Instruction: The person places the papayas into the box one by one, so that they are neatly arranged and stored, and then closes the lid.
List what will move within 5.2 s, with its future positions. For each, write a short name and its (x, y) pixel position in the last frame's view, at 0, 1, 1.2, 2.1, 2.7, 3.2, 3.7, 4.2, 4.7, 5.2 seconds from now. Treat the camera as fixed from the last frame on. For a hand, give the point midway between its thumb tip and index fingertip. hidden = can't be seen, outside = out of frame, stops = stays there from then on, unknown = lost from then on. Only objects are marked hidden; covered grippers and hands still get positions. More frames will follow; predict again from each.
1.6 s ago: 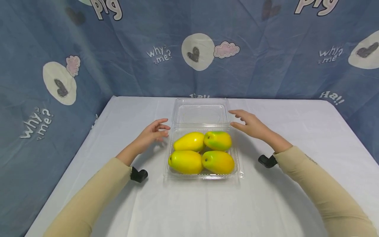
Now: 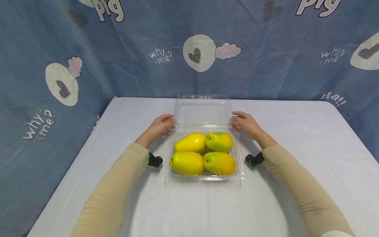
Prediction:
clear plastic clamshell box: (204, 140) (204, 132) (205, 131) (204, 136) (205, 140) (205, 143) (205, 148) stops
left hand: (169, 118) (164, 104) (164, 106) (161, 112) (160, 117) (159, 121) (158, 125) (158, 133) (159, 139) (160, 145)
right hand: (226, 115) (232, 100) (234, 100) (239, 108) (240, 114) (241, 120) (241, 126) (242, 134) (241, 140) (238, 149)

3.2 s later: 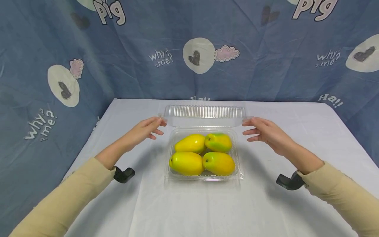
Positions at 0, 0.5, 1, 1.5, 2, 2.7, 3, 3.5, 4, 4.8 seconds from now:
clear plastic clamshell box: (204, 143) (204, 148) (204, 150) stops
left hand: (159, 122) (159, 125) (158, 134) (160, 139) (160, 146) (163, 154) (164, 156) (163, 157) (163, 167) (164, 175)
right hand: (240, 120) (240, 126) (240, 134) (240, 141) (237, 149) (236, 158) (236, 160) (235, 161) (236, 162) (233, 164)

